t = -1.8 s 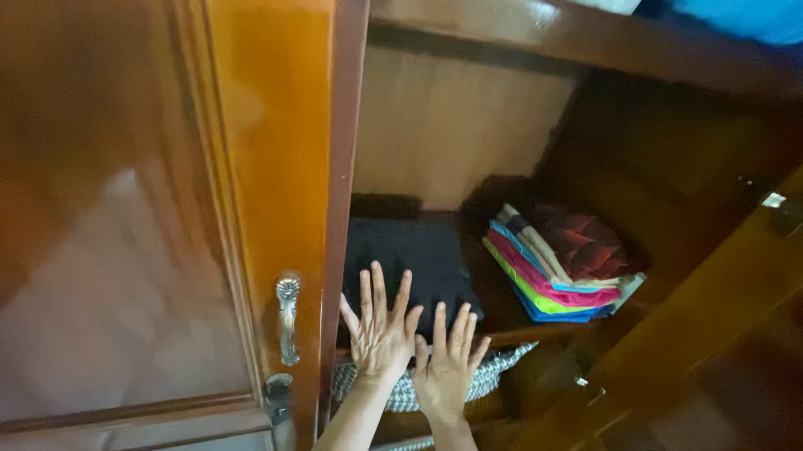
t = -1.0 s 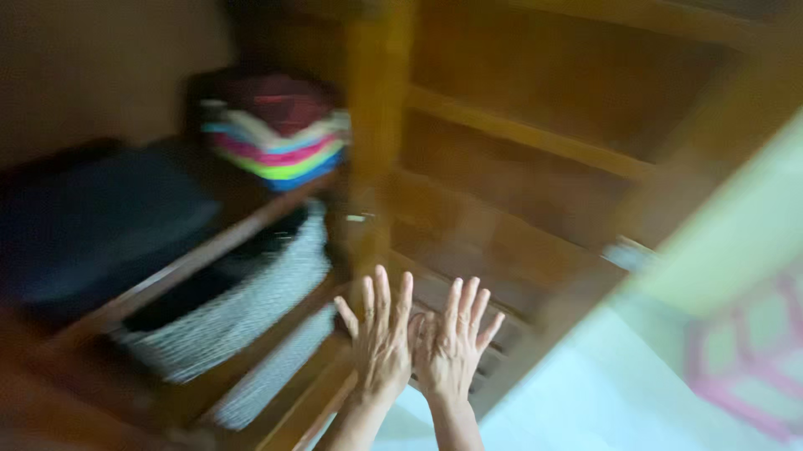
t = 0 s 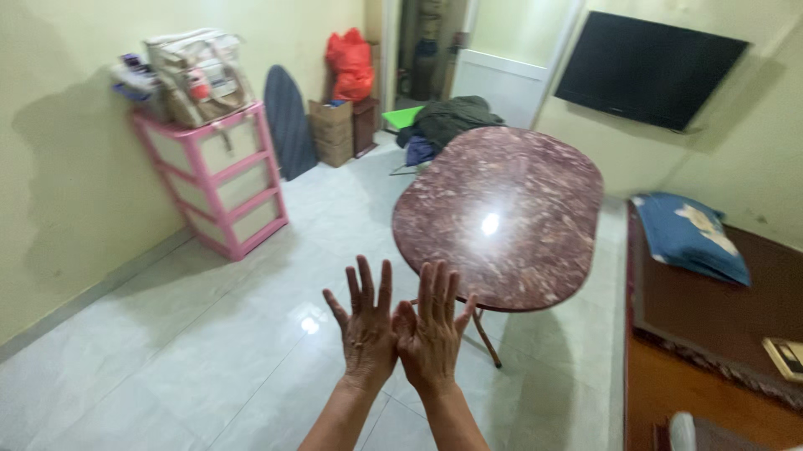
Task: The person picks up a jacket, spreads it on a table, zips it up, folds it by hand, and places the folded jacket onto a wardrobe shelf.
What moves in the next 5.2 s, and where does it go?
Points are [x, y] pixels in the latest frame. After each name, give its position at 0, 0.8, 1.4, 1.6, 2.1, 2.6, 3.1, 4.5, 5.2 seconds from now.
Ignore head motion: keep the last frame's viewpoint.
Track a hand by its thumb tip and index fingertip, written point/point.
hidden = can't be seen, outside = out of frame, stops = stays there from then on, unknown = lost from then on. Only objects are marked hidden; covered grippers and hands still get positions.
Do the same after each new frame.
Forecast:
left hand: [407, 301]/[385, 261] [628, 240]/[622, 196] [650, 187]/[644, 152] [649, 171]/[642, 139] [640, 141]/[633, 116] [629, 109]/[621, 87] [611, 87]/[601, 68] [533, 33]/[526, 16] [502, 35]/[493, 22]
right hand: [406, 303]/[429, 265] [650, 245]/[691, 223] [658, 190]/[690, 175] [658, 172]/[680, 157] [656, 135]/[670, 121] [642, 103]/[656, 86] [621, 86]/[633, 71] [568, 15]/[573, 8] [526, 16]/[527, 9]

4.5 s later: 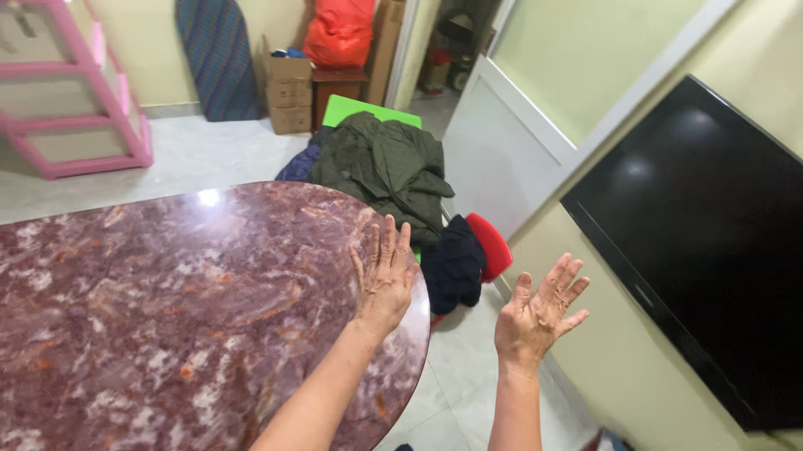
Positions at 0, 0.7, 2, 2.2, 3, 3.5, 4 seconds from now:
olive green quilted hooded jacket: [383, 169] [383, 169] [383, 169] [383, 169] [367, 93] [366, 37] [393, 11]
left hand: [416, 267]/[404, 225] [401, 217]/[387, 185] [389, 174]/[375, 155] [379, 178]/[368, 161] [360, 196]/[355, 189] [418, 158]/[378, 123] [318, 52]/[327, 50]
right hand: [524, 276]/[569, 258] [482, 197]/[507, 179] [403, 161]/[411, 139] [394, 168]/[400, 149] [400, 146]/[398, 137] [405, 72]/[401, 61] [362, 52]/outside

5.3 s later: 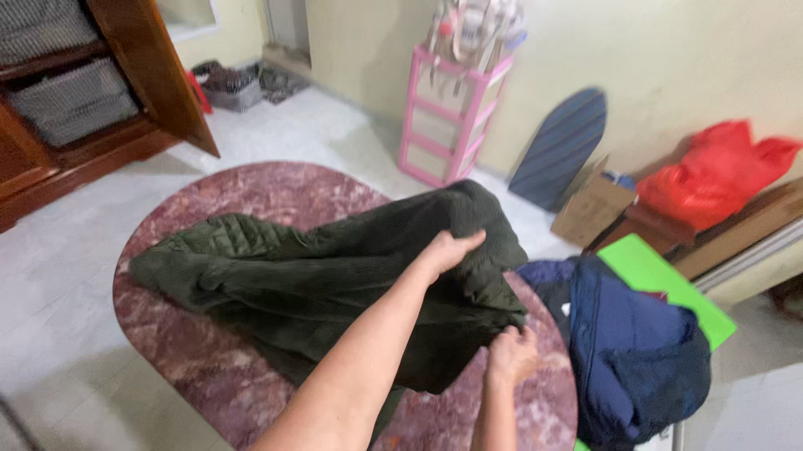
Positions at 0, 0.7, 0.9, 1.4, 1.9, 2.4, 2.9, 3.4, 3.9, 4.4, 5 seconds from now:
olive green quilted hooded jacket: [358, 291] [368, 308] [368, 311] [357, 259] [374, 239] [364, 242] [339, 259] [364, 245] [368, 269] [361, 259] [356, 295]
left hand: [479, 230]/[472, 233] [337, 284]/[341, 246] [331, 280]/[347, 250] [329, 202]/[321, 170] [290, 243]/[252, 241] [285, 261]/[273, 262] [281, 220]/[255, 214] [327, 246]/[286, 227] [324, 225]/[317, 204] [298, 275]/[291, 239] [318, 205]/[314, 187]
right hand: [503, 324]/[504, 316] [369, 312]/[389, 294] [352, 333]/[371, 300] [365, 263]/[378, 254] [326, 309]/[356, 283] [352, 347]/[363, 318] [406, 310]/[414, 300] [403, 338]/[428, 327] [400, 345]/[407, 332] [441, 331]/[475, 324] [488, 295]/[497, 294]

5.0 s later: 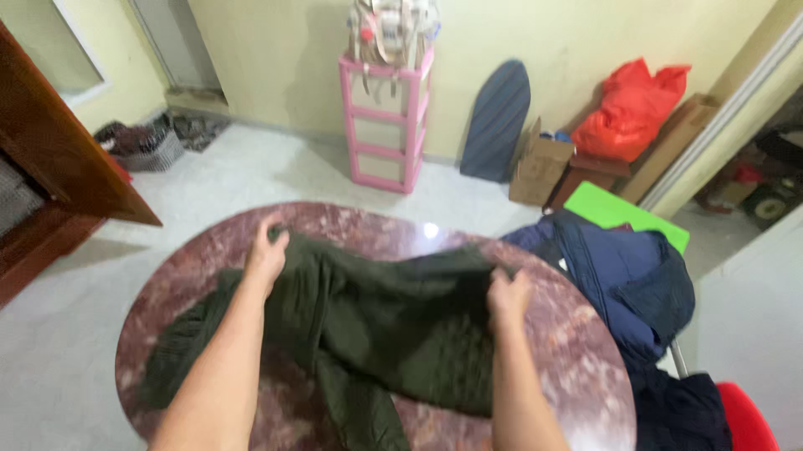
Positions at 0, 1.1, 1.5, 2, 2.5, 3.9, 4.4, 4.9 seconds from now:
olive green quilted hooded jacket: [364, 319] [396, 272] [415, 274] [415, 274] [415, 274] [397, 282] [381, 272] [400, 281]
left hand: [287, 235]/[275, 217] [295, 317]/[288, 297] [370, 304]/[361, 280] [391, 313]/[391, 289] [422, 227]/[424, 204] [443, 294]/[459, 282] [467, 330]/[492, 326] [469, 292]/[466, 290]
right hand: [496, 268]/[504, 264] [521, 372]/[527, 378] [492, 343]/[512, 327] [442, 326]/[457, 304] [442, 332]/[463, 315] [483, 328]/[472, 316] [472, 344]/[490, 337] [469, 331]/[481, 333]

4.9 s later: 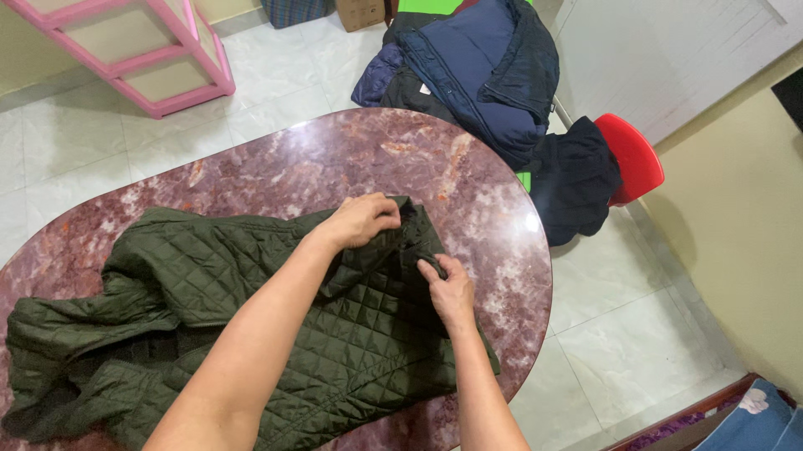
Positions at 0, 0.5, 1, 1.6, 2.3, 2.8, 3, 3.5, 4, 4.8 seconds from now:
olive green quilted hooded jacket: [270, 319] [259, 316] [252, 315] [245, 314] [217, 305] [238, 305] [252, 307] [268, 307] [242, 301] [205, 302]
left hand: [398, 226]/[396, 223] [396, 219]/[404, 217] [394, 218]/[403, 211] [394, 225]/[404, 218] [407, 210]/[402, 191] [428, 212]/[417, 211] [428, 223]/[423, 228] [355, 242]/[351, 247] [354, 232]/[347, 237] [249, 255]/[248, 261]
right hand: [421, 265]/[436, 256] [414, 237]/[411, 238] [407, 237]/[405, 243] [404, 239]/[406, 246] [427, 216]/[425, 214] [443, 210]/[440, 206] [450, 209]/[447, 213] [465, 202]/[483, 192] [371, 234]/[365, 223] [368, 226]/[364, 215]

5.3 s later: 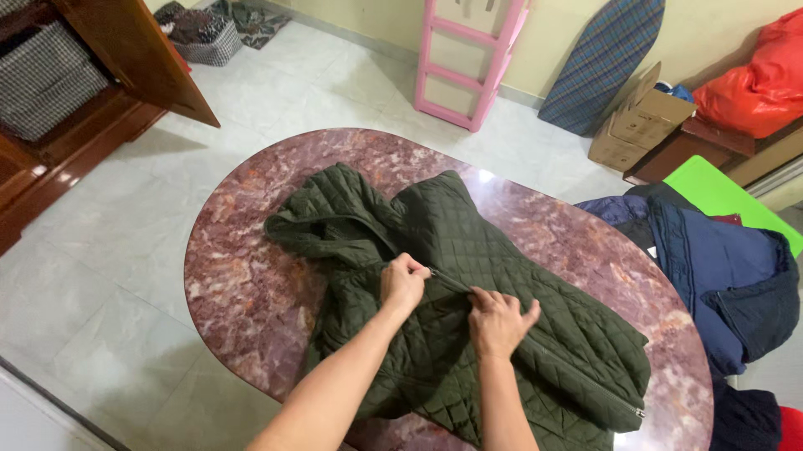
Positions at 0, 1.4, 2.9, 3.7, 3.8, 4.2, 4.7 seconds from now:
olive green quilted hooded jacket: [452, 298] [458, 260] [424, 235] [533, 126] [545, 153] [476, 233] [481, 258]
left hand: [427, 270]/[419, 271] [363, 263]/[337, 268] [301, 135]/[289, 126] outside [376, 102]/[369, 83] [335, 296]/[321, 284] [407, 298]/[411, 269]
right hand: [474, 300]/[473, 290] [418, 285]/[424, 267] [591, 295]/[585, 267] outside [733, 265]/[712, 238] [534, 384]/[528, 361] [525, 354]/[552, 339]

